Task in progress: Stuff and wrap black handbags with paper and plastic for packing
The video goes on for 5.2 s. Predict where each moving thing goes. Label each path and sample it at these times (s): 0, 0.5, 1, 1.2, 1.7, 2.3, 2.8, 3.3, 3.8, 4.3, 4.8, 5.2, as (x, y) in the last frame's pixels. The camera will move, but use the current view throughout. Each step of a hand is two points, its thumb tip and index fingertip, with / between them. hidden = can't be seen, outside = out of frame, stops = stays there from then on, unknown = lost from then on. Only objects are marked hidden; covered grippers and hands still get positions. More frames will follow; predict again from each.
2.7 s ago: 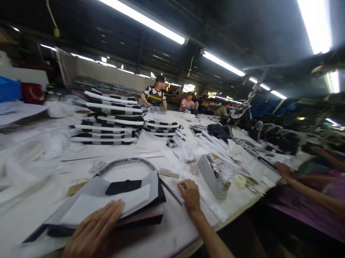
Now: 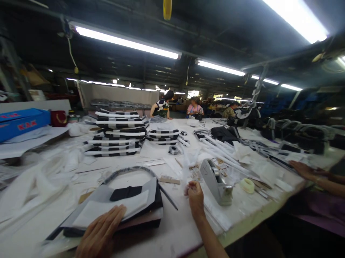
black handbag with white wrapping: (116, 203) (111, 205) (105, 207) (102, 204) (101, 206) (102, 210) (115, 211) (114, 194) (113, 191) (118, 203) (115, 207) (106, 215)
translucent white paper strip: (188, 171) (185, 172) (176, 195) (171, 207) (153, 251) outside outside outside outside outside stops
right hand: (189, 190)/(189, 185) (187, 190)/(182, 186) (179, 193)/(170, 192) (164, 217)/(156, 218) (157, 210)/(158, 201) (134, 233)/(139, 206) (145, 252)/(140, 249) (144, 237)/(150, 210) (137, 245)/(138, 225) (148, 222)/(147, 210) (150, 215)/(143, 205) (133, 230)/(131, 216)

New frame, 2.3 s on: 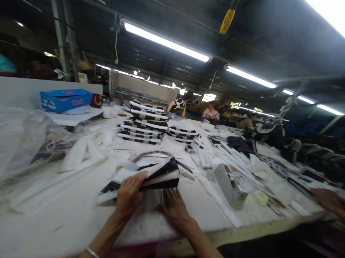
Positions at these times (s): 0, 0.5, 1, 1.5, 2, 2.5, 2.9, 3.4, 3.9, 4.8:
black handbag with white wrapping: (144, 178) (153, 181) (152, 169) (151, 167) (155, 176) (153, 179) (145, 183) (149, 184) (149, 184) (153, 182)
translucent white paper strip: (166, 233) (163, 230) (159, 231) (163, 231) (166, 234) stops
left hand: (138, 186)/(147, 172) (149, 192)/(161, 182) (147, 178)/(149, 167) (147, 176)/(145, 166) (148, 187)/(158, 176) (155, 191)/(162, 183) (149, 198)/(156, 189) (153, 200)/(160, 190) (154, 200)/(160, 190) (158, 196)/(165, 189)
right hand: (159, 203)/(163, 185) (172, 218)/(166, 214) (167, 208)/(171, 191) (164, 212)/(163, 198) (170, 199)/(170, 190) (182, 192)/(178, 183) (166, 198)/(163, 189) (164, 167)/(164, 170) (160, 172)/(161, 163) (169, 174)/(169, 177)

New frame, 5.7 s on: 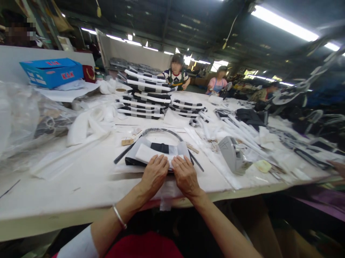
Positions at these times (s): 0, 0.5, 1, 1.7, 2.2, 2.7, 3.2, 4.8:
translucent white paper strip: (167, 195) (167, 195) (167, 195) (166, 199) (177, 185) (175, 187) (174, 167) (174, 153)
right hand: (175, 168)/(169, 162) (171, 168)/(171, 163) (179, 177)/(176, 173) (172, 196)/(166, 192) (187, 186)/(182, 185) (187, 191)/(174, 187) (180, 169)/(173, 170) (204, 143)/(203, 144)

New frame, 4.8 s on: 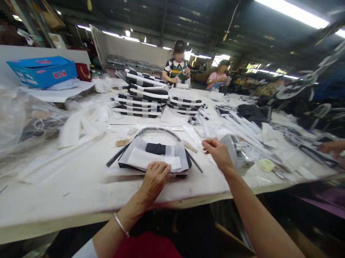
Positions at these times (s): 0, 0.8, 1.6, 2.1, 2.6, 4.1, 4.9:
left hand: (168, 173)/(171, 168) (169, 171)/(171, 167) (169, 171)/(172, 168) (168, 172)/(170, 169) (168, 171)/(169, 170) (157, 166)/(162, 159) (147, 170)/(149, 157)
right hand: (202, 143)/(202, 144) (246, 151)/(247, 156) (246, 171)/(249, 175) (179, 167)/(182, 168) (172, 165)/(169, 159) (166, 161)/(167, 160) (173, 162)/(171, 157)

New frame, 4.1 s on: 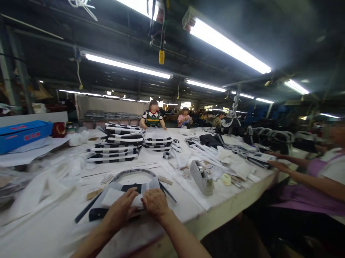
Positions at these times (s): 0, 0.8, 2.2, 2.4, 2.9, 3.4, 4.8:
black handbag with white wrapping: (128, 198) (133, 197) (133, 199) (133, 200) (132, 199) (133, 199) (135, 201)
translucent white paper strip: hidden (149, 189) (143, 188) (143, 188) (142, 188) (143, 188) (147, 190)
left hand: (132, 206)/(138, 197) (123, 214)/(125, 199) (104, 230)/(108, 202) (105, 228)/(109, 203) (105, 227)/(110, 203) (109, 224)/(110, 205) (103, 227)/(115, 217)
right hand: (142, 199)/(144, 198) (148, 197)/(147, 193) (120, 218)/(118, 205) (117, 215)/(118, 205) (115, 208)/(114, 208) (109, 221)/(108, 213) (119, 228)/(118, 212)

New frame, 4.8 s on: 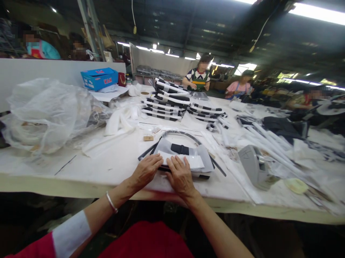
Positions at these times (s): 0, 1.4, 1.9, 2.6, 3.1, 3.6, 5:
black handbag with white wrapping: (181, 158) (184, 155) (185, 152) (186, 149) (174, 139) (171, 139) (167, 131)
translucent white paper strip: (193, 153) (198, 152) hidden hidden (185, 135) (182, 134) (176, 127)
translucent white paper strip: hidden hidden hidden hidden (231, 162) (231, 161) (188, 187)
left hand: (157, 165)/(164, 162) (160, 158)/(172, 153) (166, 154)/(175, 150) (164, 152)/(169, 146) (158, 147)/(155, 139) (154, 149)/(152, 141) (151, 149)/(148, 140)
right hand: (167, 171)/(167, 160) (174, 161)/(172, 150) (176, 158)/(175, 149) (189, 158)/(187, 148) (240, 175)/(239, 175) (243, 170)/(241, 171) (190, 157)/(191, 155)

